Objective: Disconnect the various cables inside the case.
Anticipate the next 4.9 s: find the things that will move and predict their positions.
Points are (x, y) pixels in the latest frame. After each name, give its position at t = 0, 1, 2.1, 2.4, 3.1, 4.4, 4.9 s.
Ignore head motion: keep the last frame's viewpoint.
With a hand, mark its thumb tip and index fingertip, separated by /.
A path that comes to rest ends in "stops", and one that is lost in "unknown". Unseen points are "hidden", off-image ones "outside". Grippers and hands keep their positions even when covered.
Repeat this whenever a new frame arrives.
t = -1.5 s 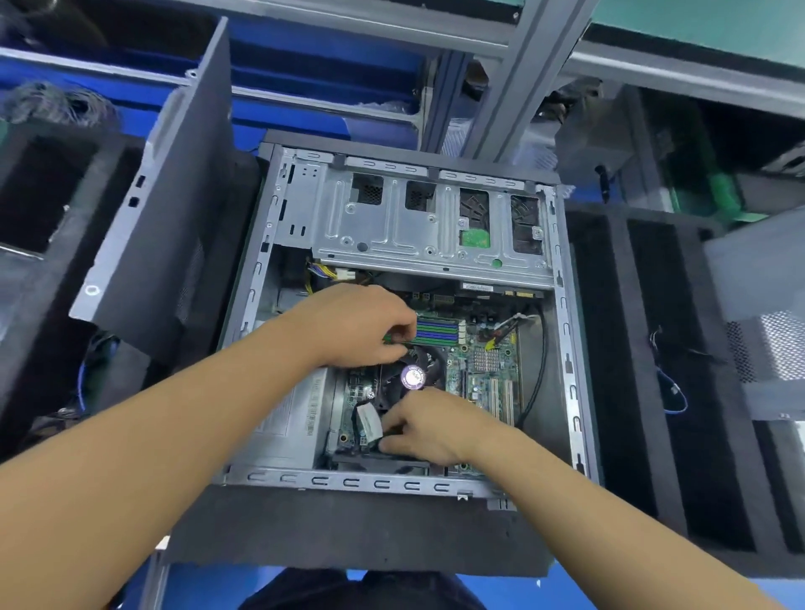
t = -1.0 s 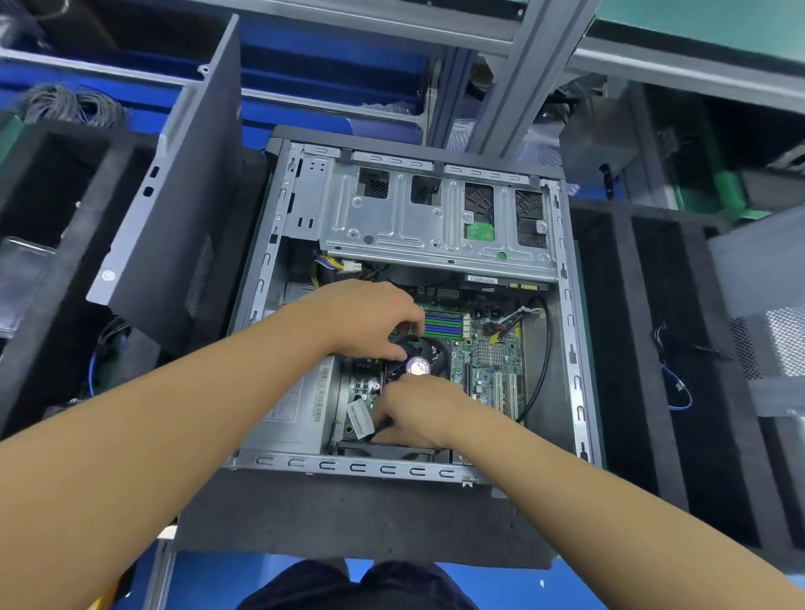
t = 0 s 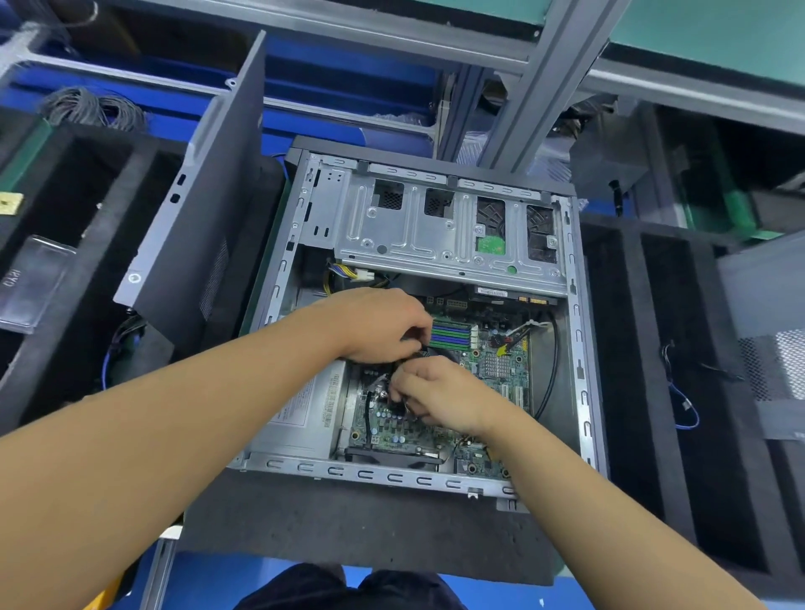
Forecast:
left hand: (418, 341)/(428, 339) (350, 283)/(364, 300) (351, 287)/(357, 306) (353, 287)/(360, 305) (353, 284)/(358, 304) (368, 288)/(370, 310) (531, 411)/(541, 426)
right hand: (394, 378)/(397, 404) (373, 356)/(387, 334) (379, 338)/(372, 331) (371, 340)/(368, 336) (430, 299)/(422, 310) (436, 407)/(447, 344) (676, 463)/(646, 437)

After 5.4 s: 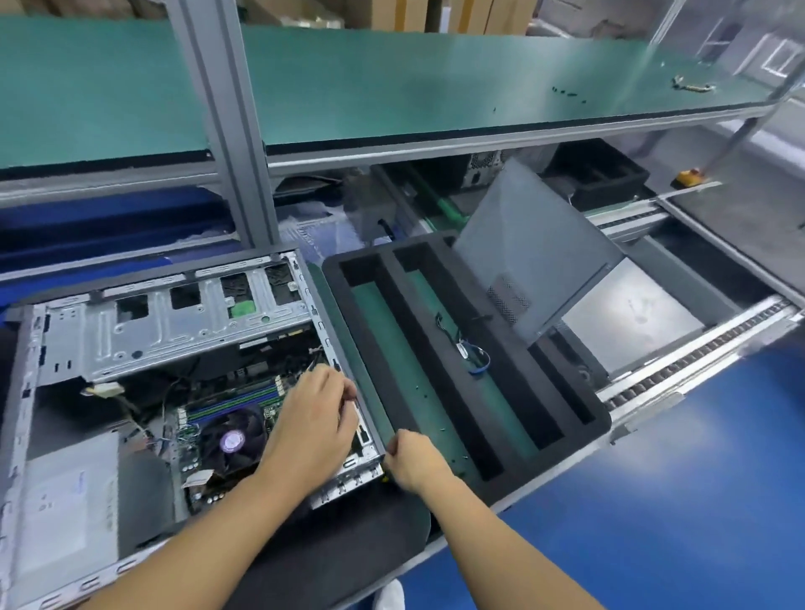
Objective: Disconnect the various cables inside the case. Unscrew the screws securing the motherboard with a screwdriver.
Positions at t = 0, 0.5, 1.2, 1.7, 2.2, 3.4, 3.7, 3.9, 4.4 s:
yellow and black screwdriver: hidden (377, 435) (342, 320) (155, 348) (161, 389) (148, 389) stops
left hand: (348, 401)/(352, 401) (342, 396)/(343, 392) (276, 381)/(284, 372) (166, 431)/(147, 448) (127, 425)/(156, 419) (158, 433)/(159, 432) (159, 435)/(161, 429) (157, 436)/(162, 428) (145, 427)/(148, 431)
right hand: (385, 452)/(394, 450) (390, 450)/(395, 454) (342, 329)/(347, 325) (160, 351)/(149, 344) (149, 391)/(159, 387) (136, 392)/(150, 387) (141, 392)/(155, 385) (141, 392)/(154, 386) (124, 407)/(158, 388)

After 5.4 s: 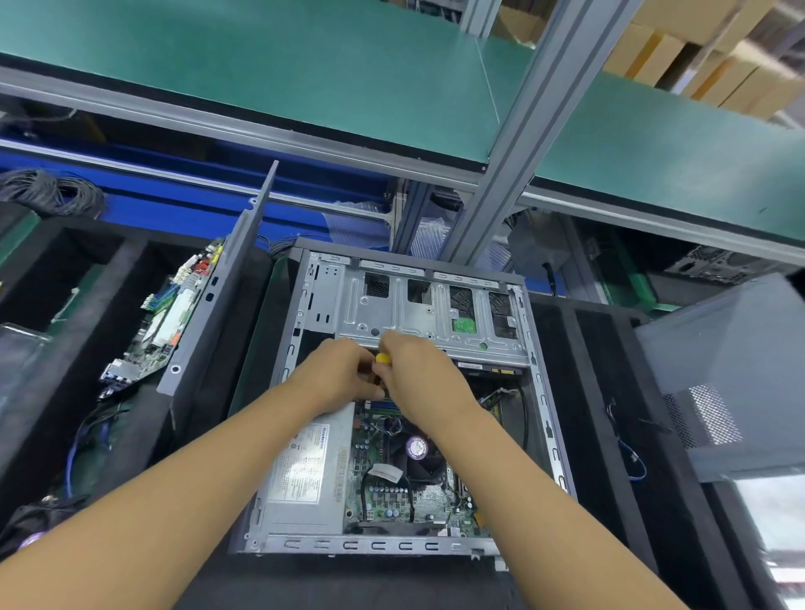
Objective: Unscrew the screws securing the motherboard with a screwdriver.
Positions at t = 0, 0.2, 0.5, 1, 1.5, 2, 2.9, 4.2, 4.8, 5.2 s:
yellow and black screwdriver: (381, 361) (381, 367) (381, 363) (381, 365) (382, 363) (388, 363) (386, 364) (392, 364) (387, 376) (393, 368)
left hand: (379, 394)/(373, 391) (378, 389)/(380, 383) (380, 393)/(369, 388) (384, 395)/(375, 387) (389, 392)/(386, 372) (386, 389)/(392, 367) (385, 385)/(389, 366) (392, 389)/(393, 375) (398, 397)/(398, 366) (395, 391)/(396, 366)

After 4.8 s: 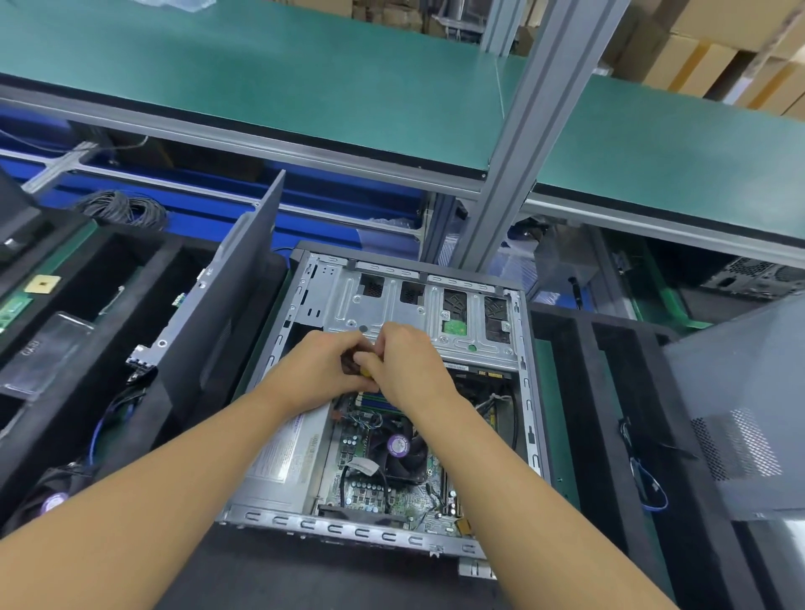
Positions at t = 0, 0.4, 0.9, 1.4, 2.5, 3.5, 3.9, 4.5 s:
yellow and black screwdriver: (366, 370) (372, 362) (372, 361) (372, 359) (366, 357) (369, 360) (377, 349) (417, 348)
left hand: (376, 390)/(379, 361) (372, 384)/(377, 361) (372, 385)/(383, 350) (372, 383)/(381, 354) (367, 376)/(373, 349) (362, 379)/(377, 342) (328, 343)/(341, 339) (338, 398)/(333, 401)
right hand: (359, 351)/(380, 347) (354, 354)/(373, 344) (352, 358)/(375, 349) (355, 357)/(375, 349) (354, 352)/(373, 346) (356, 358)/(368, 346) (371, 332)/(373, 327) (416, 318)/(413, 323)

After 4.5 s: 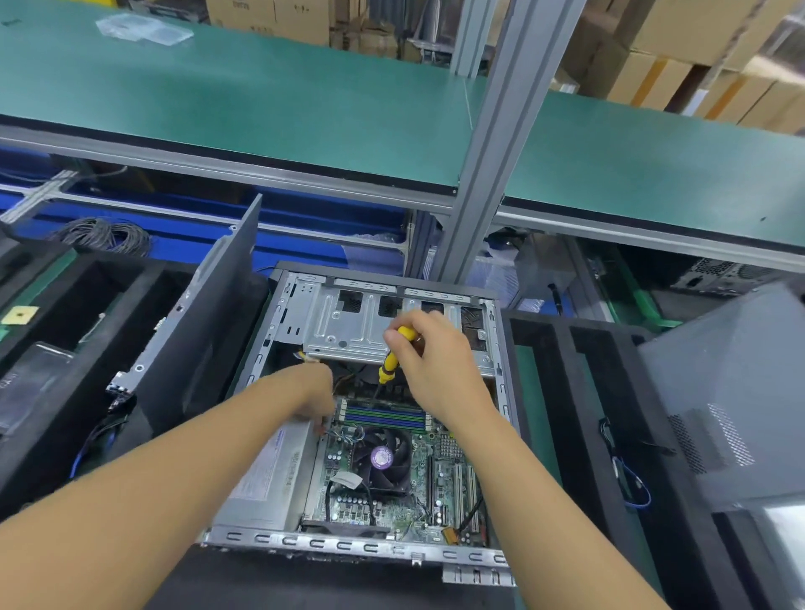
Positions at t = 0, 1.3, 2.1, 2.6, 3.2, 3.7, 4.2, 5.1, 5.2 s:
yellow and black screwdriver: (391, 360) (421, 368) (531, 364) (668, 485) (661, 495) (528, 387) (456, 401) (354, 397) (341, 417)
left hand: (320, 413)/(315, 416) (322, 422)/(334, 408) (474, 382)/(478, 387) (622, 533)/(636, 551) (615, 495)/(635, 520) (471, 413)/(484, 430) (378, 439)/(386, 449) (342, 408)/(336, 423) (336, 415)/(328, 424)
right hand: (389, 331)/(386, 335) (422, 343)/(419, 346) (542, 331)/(556, 357) (689, 501)/(680, 492) (679, 507)/(667, 505) (533, 380)/(537, 385) (455, 381)/(468, 399) (337, 383)/(360, 389) (323, 409)/(342, 410)

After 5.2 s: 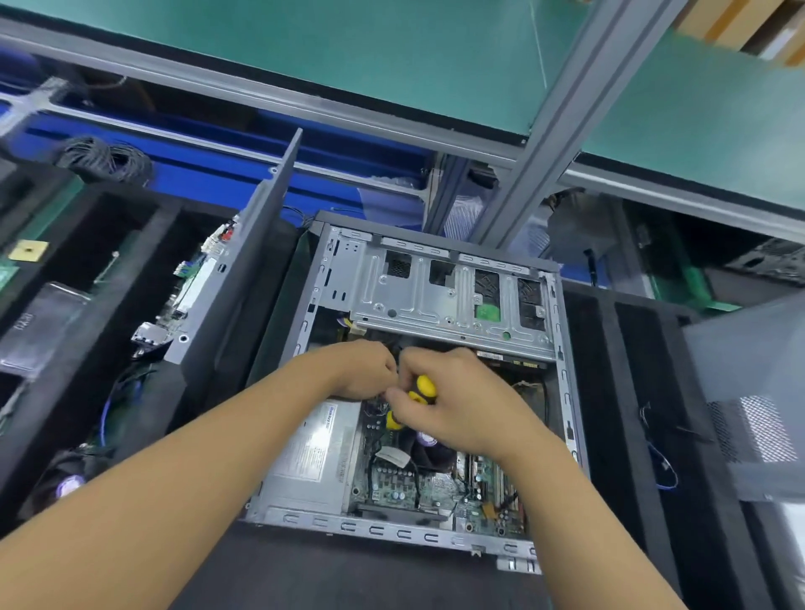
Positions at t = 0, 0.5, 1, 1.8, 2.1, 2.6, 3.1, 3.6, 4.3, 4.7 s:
yellow and black screwdriver: (407, 405) (384, 446) (384, 451) (369, 458) (376, 465) (367, 475) (367, 474) (372, 467) stops
left hand: (384, 389)/(376, 398) (397, 380)/(392, 391) (398, 379)/(394, 390) (395, 380)/(391, 390) (396, 380)/(393, 390) (394, 373)/(393, 385) stops
right hand: (387, 393)/(409, 397) (361, 451)/(378, 443) (362, 454)/(377, 447) (344, 471)/(364, 457) (363, 477)/(364, 444) (365, 480)/(341, 473) (379, 472)/(353, 461) (373, 464)/(351, 454) (367, 464)/(352, 439) (374, 465)/(352, 464)

